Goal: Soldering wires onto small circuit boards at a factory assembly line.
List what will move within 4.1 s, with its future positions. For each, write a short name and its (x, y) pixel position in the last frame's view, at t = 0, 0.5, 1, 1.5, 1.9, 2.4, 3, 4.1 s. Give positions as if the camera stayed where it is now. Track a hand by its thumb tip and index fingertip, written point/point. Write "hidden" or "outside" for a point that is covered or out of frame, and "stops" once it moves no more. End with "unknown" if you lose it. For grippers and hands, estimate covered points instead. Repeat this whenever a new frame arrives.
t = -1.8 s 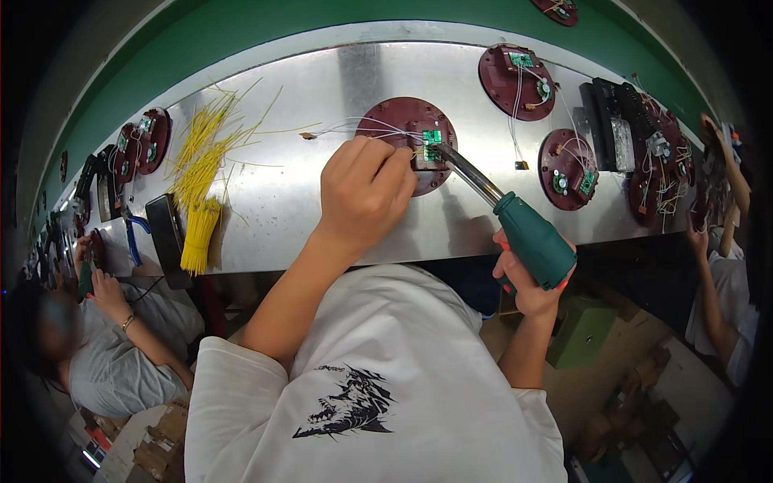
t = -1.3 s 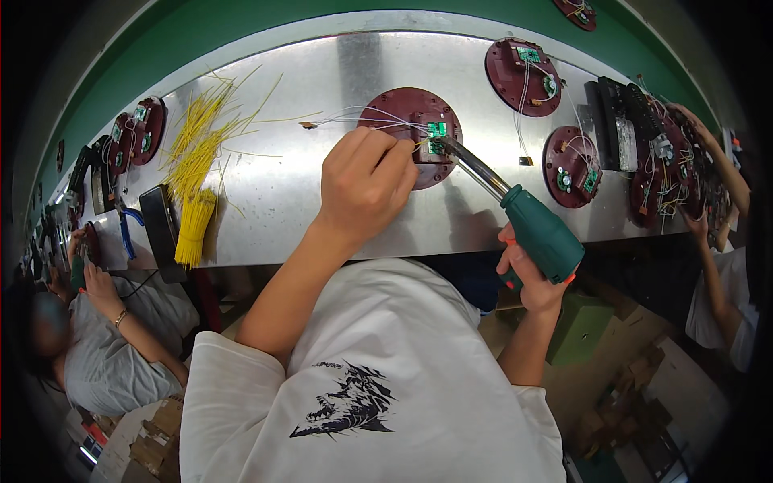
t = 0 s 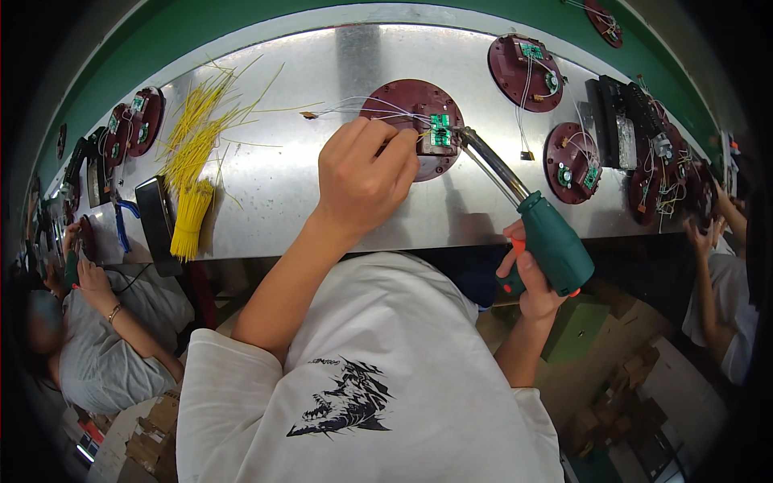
green soldering gun: (551, 238) (542, 250) (524, 243) (526, 239) (546, 245) (557, 242) (572, 247) (585, 274)
maroon disc with circuit board: (411, 129) (411, 129) (411, 129) (411, 129) (411, 129) (411, 129) (423, 130) outside
maroon disc with circuit board and orange connector: (525, 72) (525, 72) (525, 72) (525, 72) (525, 72) (525, 72) (525, 72) (493, 73)
thin yellow wires: (420, 138) (420, 137) (416, 139) (410, 137) (412, 139) (423, 140) (449, 144) outside
left hand: (406, 149)/(412, 139) (410, 143)/(410, 139) (411, 144)/(411, 141) (411, 143)/(411, 140) (408, 146)/(409, 143) (406, 145)/(409, 143) (384, 139)/(379, 128) (485, 64)/(482, 44)
right hand: (522, 257)/(522, 222) (509, 267)/(514, 233) (492, 258)/(502, 223) (491, 256)/(497, 227) (511, 257)/(515, 224) (522, 251)/(531, 223) (546, 253)/(551, 225) (565, 275)/(566, 253)

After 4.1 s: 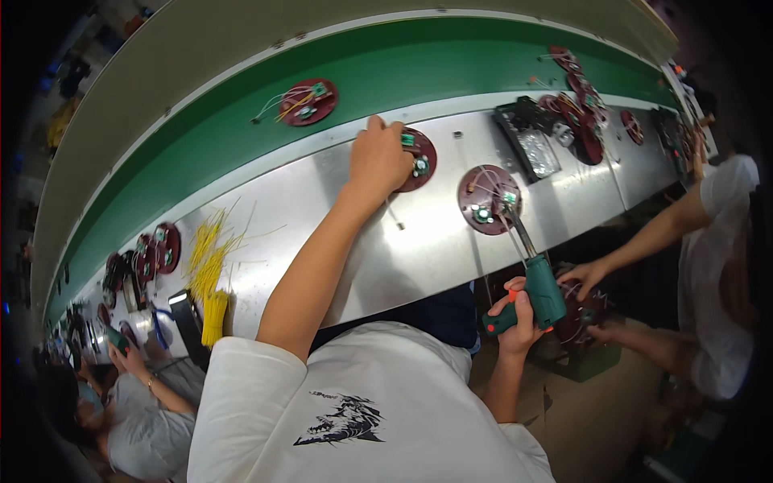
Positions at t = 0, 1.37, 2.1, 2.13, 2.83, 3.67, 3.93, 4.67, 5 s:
green soldering gun: (542, 287) (509, 273) (503, 278) (504, 278) (451, 278) (450, 269) stops
maroon disc with circuit board and orange connector: (406, 159) (331, 228) stops
thin yellow wires: hidden hidden (318, 319) (321, 316) (341, 227) stops
left hand: (402, 153)/(396, 137) (310, 282)/(300, 261) (317, 323)/(318, 317) (316, 319)/(316, 313) (333, 236)/(332, 232) stops
right hand: (521, 295)/(518, 277) (488, 285)/(485, 264) (481, 293)/(476, 274) (481, 293)/(475, 275) (426, 302)/(432, 281) (430, 294)/(428, 269) stops

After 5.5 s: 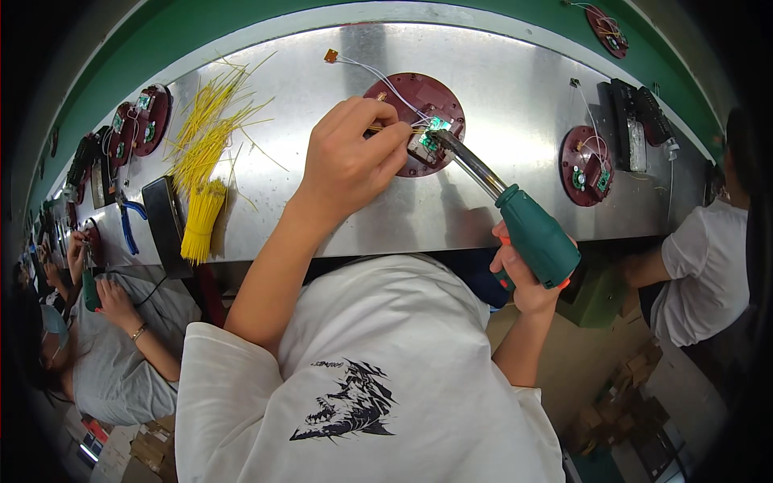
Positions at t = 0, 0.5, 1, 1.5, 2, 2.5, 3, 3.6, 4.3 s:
green soldering gun: (533, 229) (536, 226) (554, 236) (581, 247) (610, 291) (615, 319) (616, 284) (617, 273) (613, 274)
maroon disc with circuit board and orange connector: (413, 124) (413, 124) (413, 124) (420, 125) (465, 92) outside stops
maroon disc with circuit board: (586, 165) (586, 165) (586, 165) (586, 165) (586, 165) (579, 161) (425, 144) (383, 138) (383, 138)
thin yellow wires: (415, 128) (415, 128) (416, 130) (430, 132) (421, 75) (409, 17) outside stops
left hand: (399, 141)/(402, 133) (400, 139)/(404, 132) (399, 140)/(404, 133) (392, 141)/(401, 132) (439, 122)/(464, 56) (587, 174)/(598, 163) (435, 150)/(439, 136) (253, 122)/(253, 114) (240, 101)/(238, 95)
right hand: (502, 249)/(507, 219) (505, 245)/(506, 218) (521, 253)/(519, 231) (555, 254)/(547, 232) (593, 287)/(583, 263) (608, 315)/(600, 291) (607, 282)/(596, 259) (601, 270)/(585, 246) (594, 274)/(581, 246)

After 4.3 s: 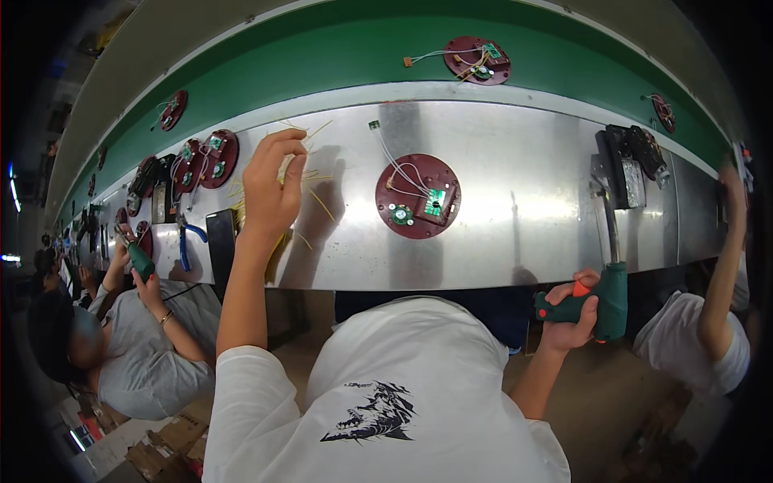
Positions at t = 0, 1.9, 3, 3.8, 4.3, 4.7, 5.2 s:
green soldering gun: (611, 297) (522, 280) (537, 282) (532, 290) (521, 294) (516, 293) (512, 287)
thin yellow wires: (308, 136) hidden (420, 198) (408, 197) (420, 203) stops
right hand: (593, 299)/(582, 277) (491, 298)/(499, 280) (509, 299)/(508, 276) (498, 304)/(505, 281) (491, 307)/(502, 277) (487, 307)/(498, 273) (479, 301)/(489, 281)

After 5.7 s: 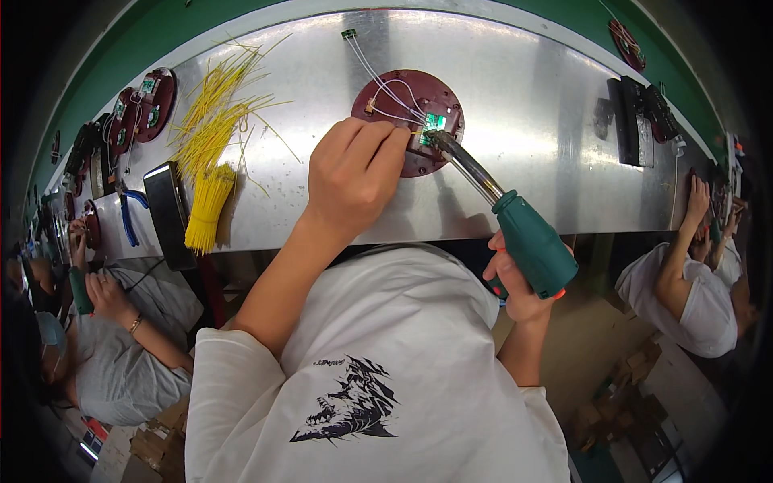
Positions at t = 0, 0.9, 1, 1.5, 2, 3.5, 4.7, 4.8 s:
green soldering gun: (530, 239) (589, 222) (602, 218) (603, 194) (602, 200) (605, 203) (539, 229) (539, 227)
maroon disc with circuit board: outside outside outside outside outside (454, 94) (432, 99) (432, 99)
thin yellow wires: (414, 132) (413, 133) (415, 132) (411, 131) (376, 134) (376, 134) hidden hidden
left hand: (393, 151)/(403, 130) (392, 153)/(403, 131) (391, 153)/(402, 132) (387, 145)/(396, 131) (332, 116)/(327, 86) (417, 121)/(424, 78) (424, 114)/(431, 105) (424, 114)/(432, 105)
right hand: (497, 256)/(499, 229) (567, 238)/(549, 208) (585, 233)/(566, 200) (587, 204)/(568, 175) (584, 206)/(568, 179) (590, 213)/(577, 187) (507, 252)/(511, 212) (507, 251)/(511, 211)

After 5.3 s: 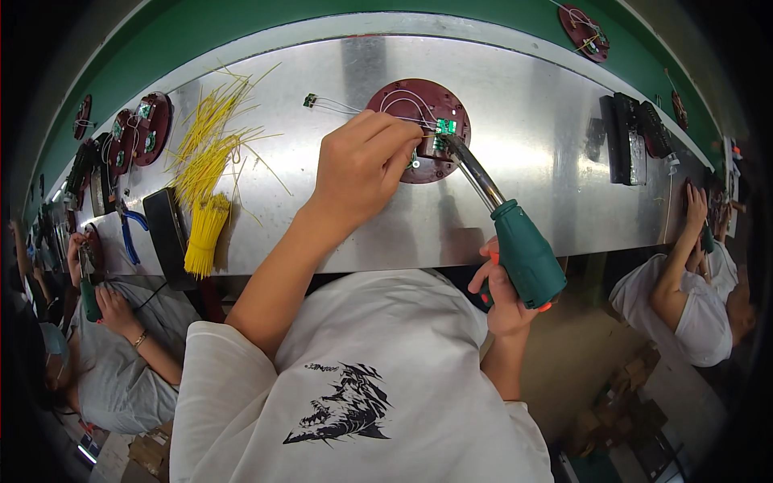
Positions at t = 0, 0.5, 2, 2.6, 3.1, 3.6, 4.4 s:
green soldering gun: (524, 249) (547, 252) (577, 212) (575, 238) (534, 278) (516, 268) (537, 267)
single yellow wire: (428, 135) (427, 132) (376, 159) (376, 159) hidden hidden hidden
single yellow wire: hidden hidden (271, 169) (356, 276) (420, 157) (415, 157) (413, 154)
left hand: (411, 141)/(417, 133) (411, 139)/(417, 131) (265, 183)/(268, 164) (341, 275)/(346, 267) (396, 175)/(407, 163) (396, 170)/(403, 160) (395, 169)/(400, 161)
right hand: (493, 274)/(497, 236) (512, 268)/(510, 232) (560, 226)/(541, 205) (554, 251)/(537, 226) (501, 291)/(503, 253) (487, 287)/(488, 253) (506, 286)/(509, 250)

